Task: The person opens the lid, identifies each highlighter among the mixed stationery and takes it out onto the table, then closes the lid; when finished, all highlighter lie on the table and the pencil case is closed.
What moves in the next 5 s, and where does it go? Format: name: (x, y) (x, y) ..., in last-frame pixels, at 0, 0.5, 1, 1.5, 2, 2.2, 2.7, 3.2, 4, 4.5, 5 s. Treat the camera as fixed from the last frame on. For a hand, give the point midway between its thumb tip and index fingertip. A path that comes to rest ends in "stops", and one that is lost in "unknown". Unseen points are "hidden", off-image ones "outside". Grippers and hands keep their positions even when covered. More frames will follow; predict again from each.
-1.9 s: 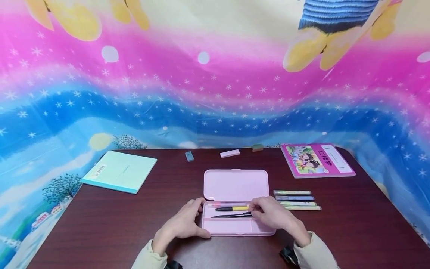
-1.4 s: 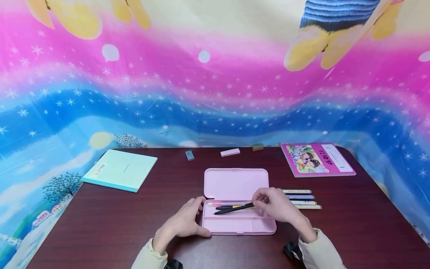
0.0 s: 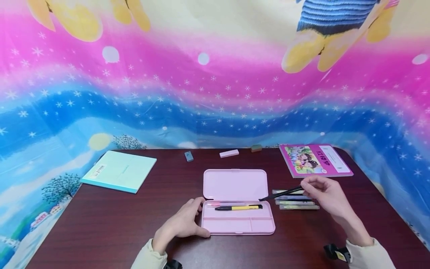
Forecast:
black pen: (282, 194) (299, 203) (300, 204) (299, 209) (298, 208) (305, 208) stops
right hand: (298, 183) (317, 193) (318, 197) (318, 210) (317, 205) (315, 193) (277, 190) (252, 194) (251, 207) (252, 211) (253, 213)

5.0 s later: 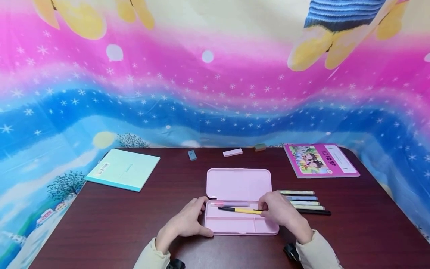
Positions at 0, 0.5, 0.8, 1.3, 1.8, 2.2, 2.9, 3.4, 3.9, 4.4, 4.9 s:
yellow and black pen: (242, 210) (243, 211) (243, 209) (243, 203) (250, 190) (268, 185) (307, 206) (309, 214) (309, 215) (308, 215) (311, 217)
right hand: (257, 213) (259, 212) (260, 210) (258, 198) (267, 181) (288, 179) (324, 200) (328, 208) (326, 214) (327, 215) (319, 197)

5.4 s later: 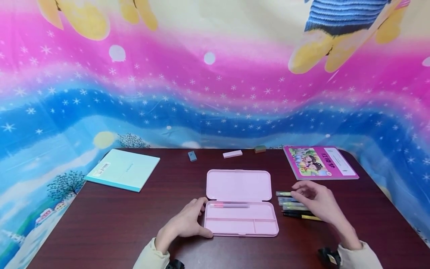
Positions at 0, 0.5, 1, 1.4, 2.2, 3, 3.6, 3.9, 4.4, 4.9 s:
pink highlighter: (230, 205) (230, 205) (230, 205) (230, 205) (230, 206) (233, 210) (234, 201) (239, 198) (259, 187) (281, 190)
right hand: (288, 190) (261, 194) (242, 202) (240, 207) (242, 208) (248, 211) (246, 196) (251, 190) (270, 179) (293, 183)

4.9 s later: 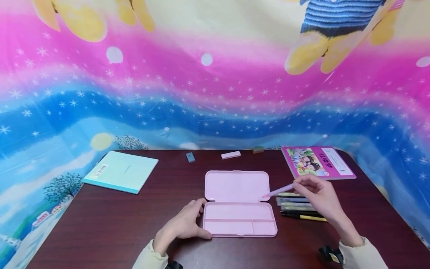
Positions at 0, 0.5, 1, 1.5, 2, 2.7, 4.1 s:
pink highlighter: (279, 191) (299, 203) (304, 209) (310, 218) (307, 219) (309, 220) (306, 221)
right hand: (291, 184) (314, 195) (321, 201) (327, 209) (323, 218) (326, 222) (277, 175)

